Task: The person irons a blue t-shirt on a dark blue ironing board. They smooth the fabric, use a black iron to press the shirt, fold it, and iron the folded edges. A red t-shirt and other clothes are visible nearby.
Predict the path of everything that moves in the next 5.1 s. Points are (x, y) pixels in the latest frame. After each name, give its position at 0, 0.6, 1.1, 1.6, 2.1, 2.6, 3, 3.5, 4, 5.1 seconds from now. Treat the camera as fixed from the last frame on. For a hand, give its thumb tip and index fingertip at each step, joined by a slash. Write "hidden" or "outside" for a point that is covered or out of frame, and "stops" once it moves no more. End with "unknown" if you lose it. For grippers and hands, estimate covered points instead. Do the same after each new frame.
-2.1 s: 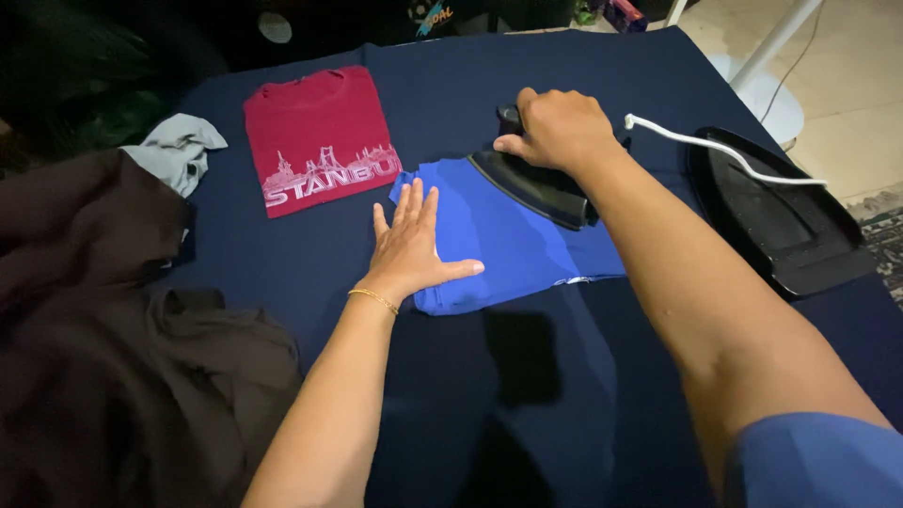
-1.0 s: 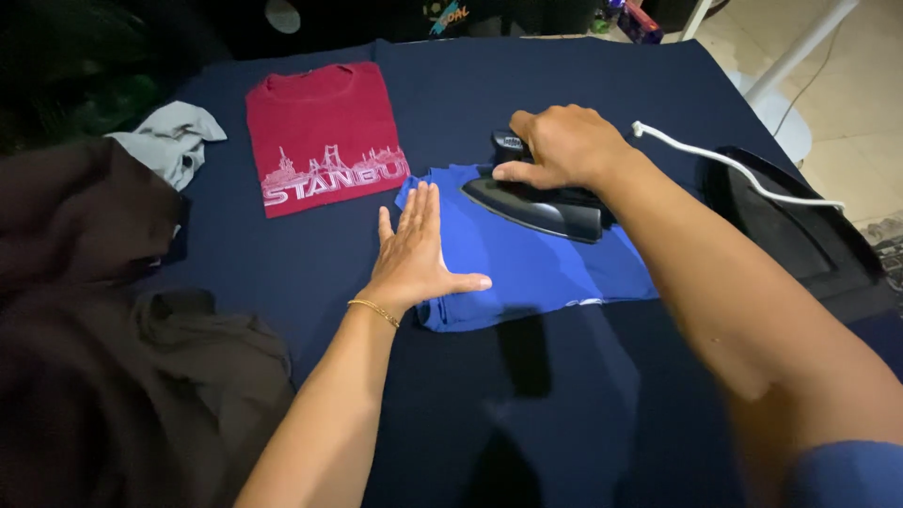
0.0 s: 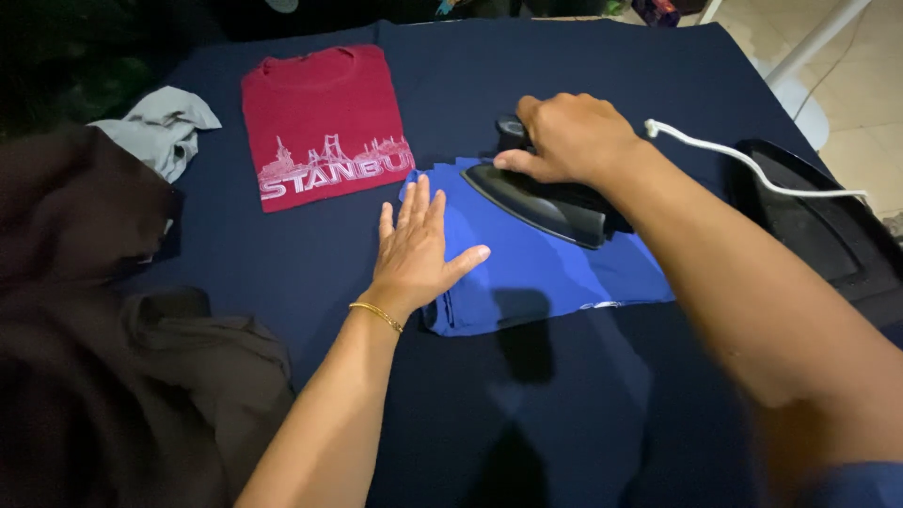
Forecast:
black iron: (553, 190) (586, 216) (585, 210) (549, 216) (568, 232) (564, 226) (563, 241) (585, 227) (579, 241) (561, 275)
left hand: (485, 250)/(438, 190) (428, 219)/(441, 191) (425, 227)/(446, 200) (416, 218)/(441, 197) (406, 211)/(419, 175) (401, 202)/(412, 168) (419, 208)/(443, 187) (451, 212)/(431, 217) (433, 212)/(426, 217) (431, 210)/(423, 219)
right hand: (496, 162)/(539, 128) (537, 199)/(577, 168) (531, 188)/(565, 155) (501, 202)/(536, 166) (521, 223)/(551, 187) (508, 209)/(543, 174) (524, 238)/(549, 198) (540, 216)/(573, 179) (540, 239)/(561, 200) (529, 295)/(548, 245)

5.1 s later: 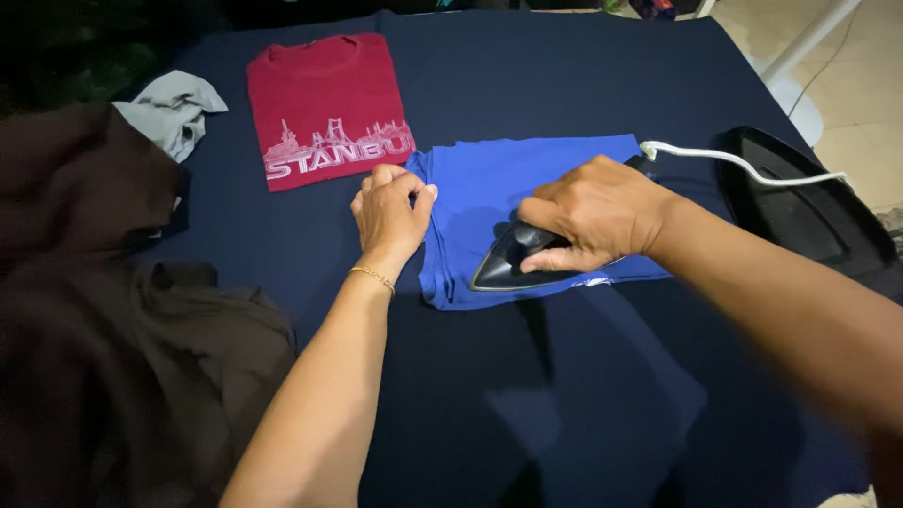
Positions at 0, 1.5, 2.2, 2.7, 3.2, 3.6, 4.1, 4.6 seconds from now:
black iron: (557, 251) (580, 192) (657, 192) (669, 203) (683, 210) (671, 196) (671, 211) (720, 204)
left hand: (431, 193)/(423, 202) (465, 284)/(451, 184) (464, 265)/(446, 183) stops
right hand: (527, 271)/(546, 223) (529, 176)/(568, 142) (612, 131)/(668, 113) (634, 135)/(693, 128) (646, 145)/(700, 143) (638, 129)/(691, 120) (630, 147)/(685, 139) (665, 137)/(733, 121)

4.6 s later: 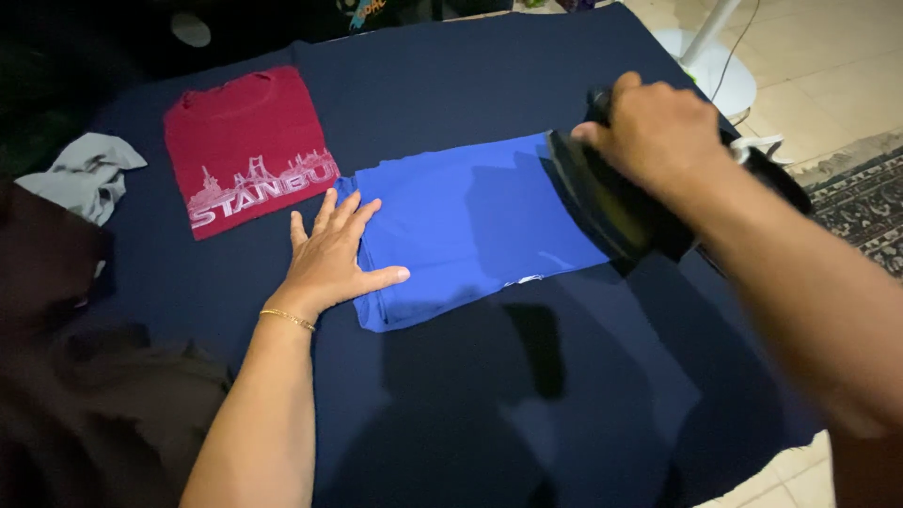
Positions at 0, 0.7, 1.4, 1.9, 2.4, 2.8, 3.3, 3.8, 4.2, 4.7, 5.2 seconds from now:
black iron: (629, 188) (753, 177) (761, 182) (732, 177) stops
blue t-shirt: (463, 229) (463, 229) (463, 229) (463, 229) (463, 229) (466, 225) (460, 199) (453, 214) (481, 241) (490, 228) (486, 224)
left hand: (406, 277)/(376, 201) (407, 277)/(373, 203) (404, 281)/(371, 205) (404, 281)/(371, 205) (410, 285)/(398, 205) (397, 336)/(412, 250) (384, 259)/(388, 221) (357, 215)/(348, 189) (353, 167)/(372, 181) (391, 218)/(392, 157) (414, 242)/(395, 245)
right hand: (574, 130)/(635, 107) (700, 108)/(776, 82) (702, 124)/(762, 110) (693, 119)/(761, 61) (566, 196)/(589, 178) (568, 267)/(535, 204) (513, 241)/(511, 217) (572, 227)/(557, 218) (564, 165)/(537, 140) (571, 162)/(569, 143) (532, 194)/(531, 164)

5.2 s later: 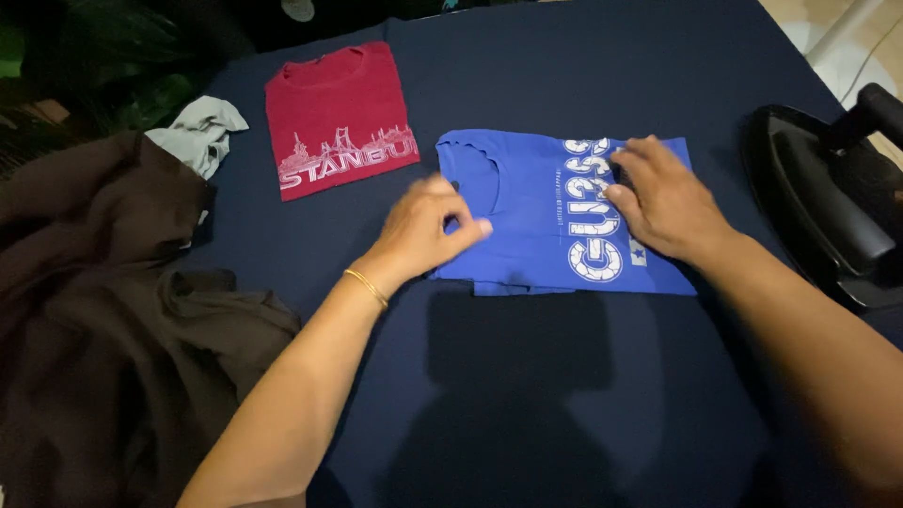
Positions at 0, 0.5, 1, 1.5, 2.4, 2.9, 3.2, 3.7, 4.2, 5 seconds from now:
black iron: (840, 186) (840, 186) (840, 186) (840, 186) (840, 186) (840, 186) (840, 186) (889, 203) (875, 195) (879, 174)
left hand: (484, 229)/(466, 231) (492, 257)/(455, 244) (445, 254)/(435, 251) (564, 219)/(545, 174) (531, 198)/(492, 149) (503, 218)/(481, 171) (497, 209)/(478, 168) (481, 201)/(470, 169) stops
right hand: (614, 190)/(616, 159) (597, 224)/(614, 164) (585, 283)/(597, 177) (575, 255)/(607, 163) (570, 211)/(603, 158) (711, 152)/(734, 106) (794, 121)/(824, 105) (803, 130)/(833, 104) (865, 128)/(863, 89) (898, 108)/(898, 74)

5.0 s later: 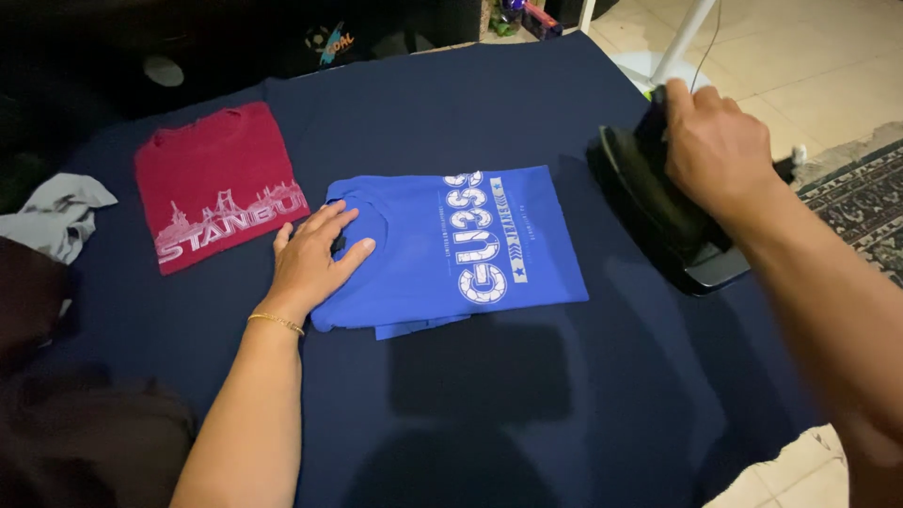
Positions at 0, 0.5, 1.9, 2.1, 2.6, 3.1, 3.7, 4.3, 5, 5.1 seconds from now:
black iron: (674, 183) (513, 223) (387, 229) (390, 229) (380, 237) (361, 217) (367, 201) (361, 203) (360, 293) (359, 285)
left hand: (370, 242)/(357, 213) (369, 246)/(358, 215) (369, 237)/(350, 199) (377, 245)/(365, 205) (385, 253)/(353, 206) (390, 257)/(349, 206) (396, 260)/(338, 197) (394, 261)/(330, 199) (357, 231)/(356, 200) (357, 230)/(369, 218)
right hand: (686, 128)/(680, 102) (510, 182)/(506, 138) (506, 152)/(555, 131) (464, 180)/(502, 151) (452, 189)/(484, 161) (420, 181)/(453, 148) (396, 171)/(423, 133) (388, 171)/(414, 133) (439, 229)/(466, 192) (430, 219)/(460, 185)

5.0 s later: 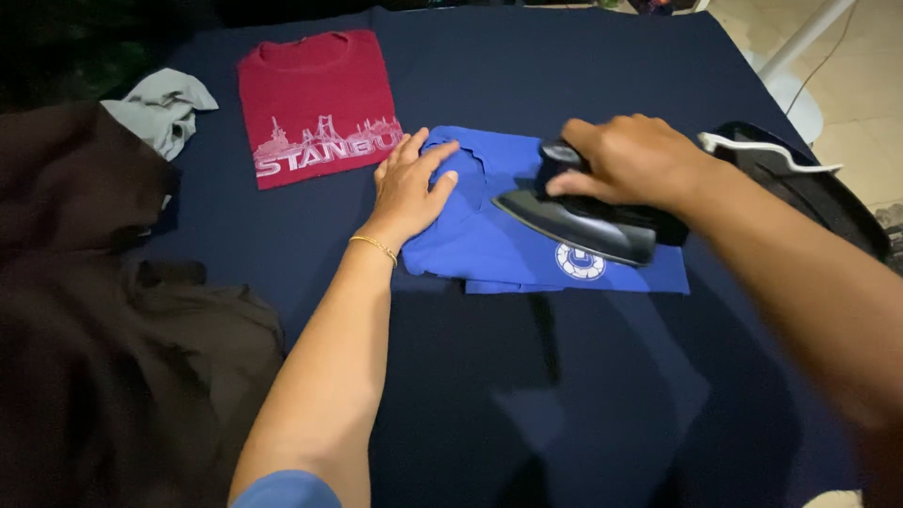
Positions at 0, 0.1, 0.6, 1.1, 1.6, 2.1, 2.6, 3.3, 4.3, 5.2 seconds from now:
black iron: (593, 213) (587, 203) (590, 232) (567, 236) (555, 245) (548, 251) (554, 263) (649, 215) (633, 226) (632, 199)
left hand: (450, 178)/(454, 145) (447, 177)/(460, 167) (449, 234)/(435, 225) (436, 257)/(433, 247) (429, 250)/(438, 238) (396, 238)/(410, 216) (430, 231)/(429, 219) (502, 238)/(500, 174) (500, 261)/(493, 179) (490, 274)/(490, 179)
right hand: (552, 187)/(582, 155) (542, 175)/(577, 146) (560, 219)/(583, 185) (536, 235)/(557, 196) (522, 240)/(543, 204) (518, 253)/(532, 211) (519, 256)/(539, 221) (608, 180)/(660, 158) (602, 213)/(639, 172) (592, 178)/(632, 140)

